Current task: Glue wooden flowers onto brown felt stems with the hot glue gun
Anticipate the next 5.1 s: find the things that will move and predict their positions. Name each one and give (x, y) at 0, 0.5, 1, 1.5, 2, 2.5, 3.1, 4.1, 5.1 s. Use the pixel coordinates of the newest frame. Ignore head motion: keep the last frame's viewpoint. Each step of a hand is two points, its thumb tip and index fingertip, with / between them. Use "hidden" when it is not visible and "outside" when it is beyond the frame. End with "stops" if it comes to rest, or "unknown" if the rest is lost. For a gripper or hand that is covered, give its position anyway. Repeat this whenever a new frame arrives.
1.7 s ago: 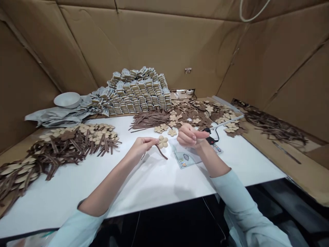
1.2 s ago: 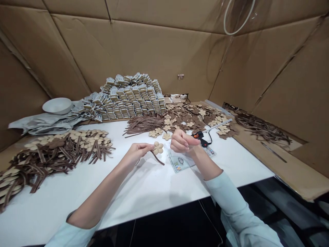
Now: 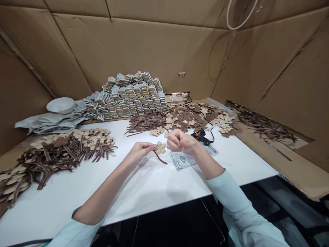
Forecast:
right hand: (185, 145)/(182, 144) (182, 146)/(181, 143) (171, 147)/(168, 143) (166, 146)/(159, 139) (164, 146)/(159, 140) (160, 140)/(158, 135) (160, 135)/(159, 124) (160, 135)/(163, 127) (162, 132)/(160, 122)

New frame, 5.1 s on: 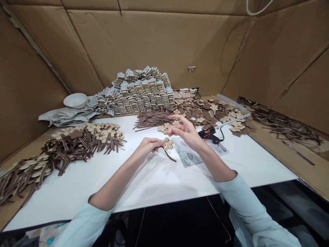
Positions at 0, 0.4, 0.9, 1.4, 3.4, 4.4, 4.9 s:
right hand: (170, 128)/(169, 118) (169, 130)/(170, 118) (182, 121)/(165, 118) (180, 124)/(161, 121) (170, 147)/(153, 141) (162, 142)/(160, 136) (162, 143)/(160, 135)

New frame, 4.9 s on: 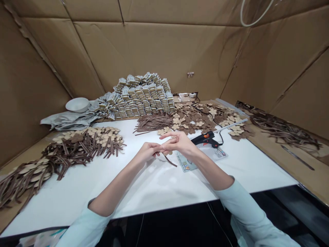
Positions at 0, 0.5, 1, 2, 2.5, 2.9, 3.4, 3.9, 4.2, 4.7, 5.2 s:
left hand: (165, 147)/(165, 153) (166, 147)/(164, 154) (167, 148)/(165, 154) (163, 149)/(164, 149) (172, 140)/(174, 140) (171, 146)/(171, 146) (172, 148)/(172, 148) stops
right hand: (162, 147)/(160, 139) (166, 141)/(162, 135) (173, 134)/(172, 130) (177, 132)/(168, 131) (171, 136)/(170, 151) (173, 141)/(170, 154) (175, 144)/(170, 155) (176, 145)/(171, 156) (176, 145)/(170, 155) (175, 146)/(170, 156) (174, 146)/(168, 158)

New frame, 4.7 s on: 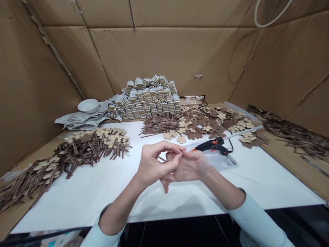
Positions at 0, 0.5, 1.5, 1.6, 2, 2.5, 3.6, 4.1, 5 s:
left hand: (178, 156)/(180, 156) (177, 156)/(181, 157) (176, 153)/(181, 154) (175, 152)/(181, 154) (176, 152)/(180, 153) (175, 151)/(178, 151) (159, 165)/(165, 154) (158, 149)/(160, 142) (159, 147)/(161, 142)
right hand: (183, 154)/(178, 163) (182, 153)/(175, 165) (179, 150)/(173, 162) (177, 148)/(172, 162) (177, 147)/(173, 161) (177, 146)/(173, 162) (176, 144)/(175, 151) (174, 146)/(174, 149) (180, 141)/(181, 151)

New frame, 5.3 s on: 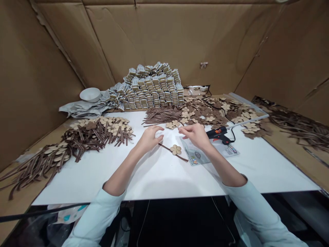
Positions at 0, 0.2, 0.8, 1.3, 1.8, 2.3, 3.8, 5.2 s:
left hand: (163, 135)/(165, 131) (163, 136)/(164, 132) (170, 133)/(172, 127) (178, 136)/(178, 136) (177, 138)/(179, 138) (175, 137)/(175, 137) stops
right hand: (179, 131)/(179, 137) (179, 132)/(179, 134) (180, 127)/(191, 135) (178, 130)/(191, 147) (177, 132)/(196, 152) (175, 134)/(189, 152) (174, 133)/(185, 151) (175, 132)/(183, 151)

